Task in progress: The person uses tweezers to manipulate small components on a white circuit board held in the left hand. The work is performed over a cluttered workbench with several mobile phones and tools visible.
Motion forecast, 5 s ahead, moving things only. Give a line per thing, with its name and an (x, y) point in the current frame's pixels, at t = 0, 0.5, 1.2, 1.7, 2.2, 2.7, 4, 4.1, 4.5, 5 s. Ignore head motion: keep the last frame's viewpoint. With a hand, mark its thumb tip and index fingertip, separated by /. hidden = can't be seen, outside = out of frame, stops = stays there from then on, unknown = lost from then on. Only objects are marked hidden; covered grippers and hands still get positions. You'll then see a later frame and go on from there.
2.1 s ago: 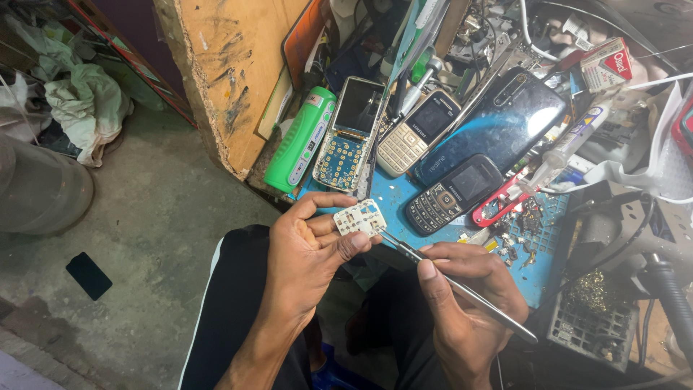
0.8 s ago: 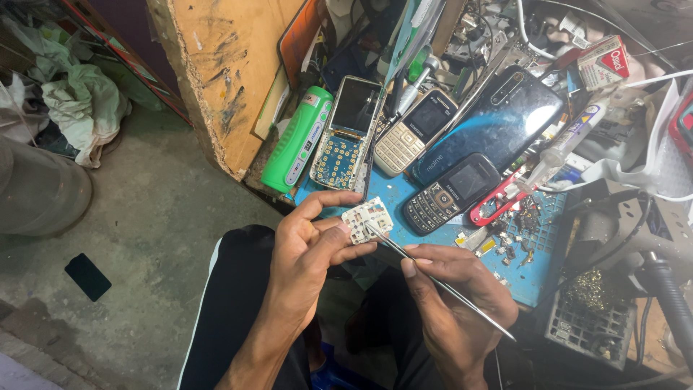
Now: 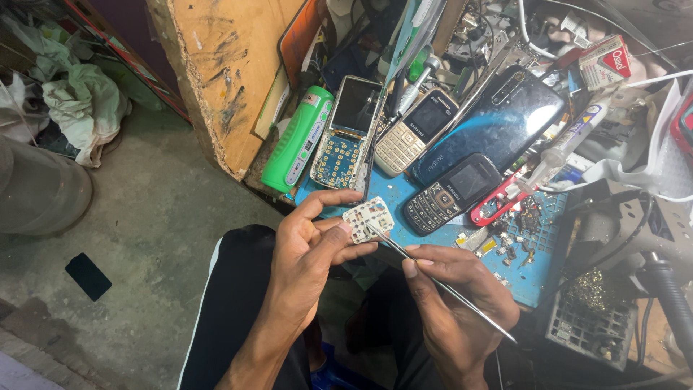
small white keypad board: (368, 220) (368, 220) (369, 220) (368, 220) (369, 221) (368, 221) (347, 223) stops
long metal tweezers: (442, 283) (440, 284) (439, 285) (440, 286) (439, 287) (442, 287) (435, 262) (434, 261) (433, 261) (440, 263)
left hand: (352, 221)/(360, 196) (353, 221)/(361, 195) (351, 224)/(360, 195) (351, 222)/(360, 193) (352, 223)/(361, 194) (351, 224)/(361, 196) (326, 219)/(343, 203) stops
right hand: (413, 264)/(423, 266) (410, 262)/(420, 265) (407, 263)/(419, 267) (408, 266)/(420, 270) (408, 265)/(421, 269) (410, 268)/(422, 269) (406, 235)/(420, 241) (405, 235)/(419, 240) (404, 233)/(421, 238) (410, 234)/(425, 239)

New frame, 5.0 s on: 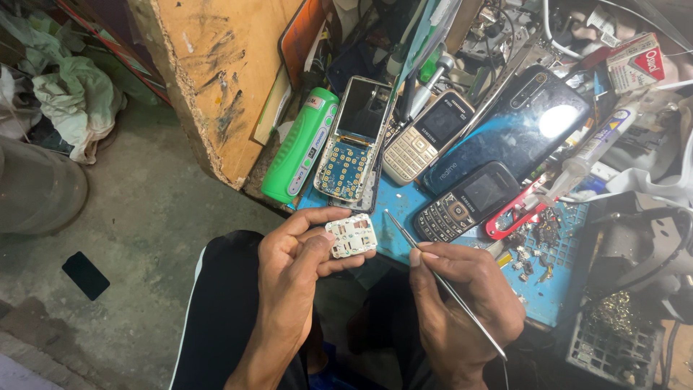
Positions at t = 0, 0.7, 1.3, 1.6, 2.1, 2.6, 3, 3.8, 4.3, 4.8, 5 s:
long metal tweezers: (446, 285) (440, 284) (449, 292) (445, 298) (446, 294) (448, 302) stops
right hand: (414, 252)/(430, 259) (409, 252)/(425, 258) (415, 262)/(429, 267) (409, 273)/(426, 276) (413, 270)/(427, 274) (413, 280)/(428, 281) stops

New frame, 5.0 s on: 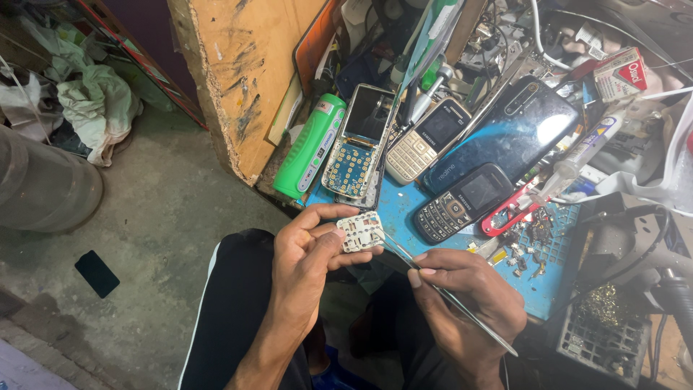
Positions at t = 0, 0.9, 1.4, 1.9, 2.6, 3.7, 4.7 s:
small white keypad board: (361, 232) (362, 232) (361, 232) (358, 229) (359, 230) (359, 231) (331, 237)
long metal tweezers: (448, 295) (448, 293) (449, 293) (462, 297) (467, 293) (443, 261) (429, 275)
left hand: (340, 226)/(356, 210) (340, 227)/(356, 211) (340, 227)/(356, 211) (338, 225)/(353, 210) (337, 225)/(350, 211) (337, 226)/(351, 213) (307, 226)/(325, 218)
right hand: (413, 272)/(429, 275) (412, 271)/(430, 274) (414, 272)/(430, 274) (431, 272)/(445, 274) (431, 259)/(444, 262) (418, 234)/(429, 238) (398, 251)/(410, 253)

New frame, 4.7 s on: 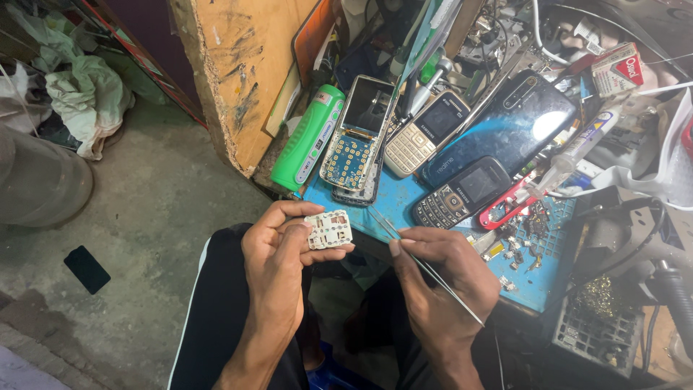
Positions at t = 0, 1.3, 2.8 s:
small white keypad board: (328, 230) (335, 227) (352, 222)
long metal tweezers: (427, 268) (428, 266) (454, 272)
left hand: (304, 219)/(322, 211) (312, 217)/(330, 208) (322, 216)/(344, 200)
right hand: (395, 244)/(408, 246) (398, 243)/(411, 245) (422, 257)/(432, 258)

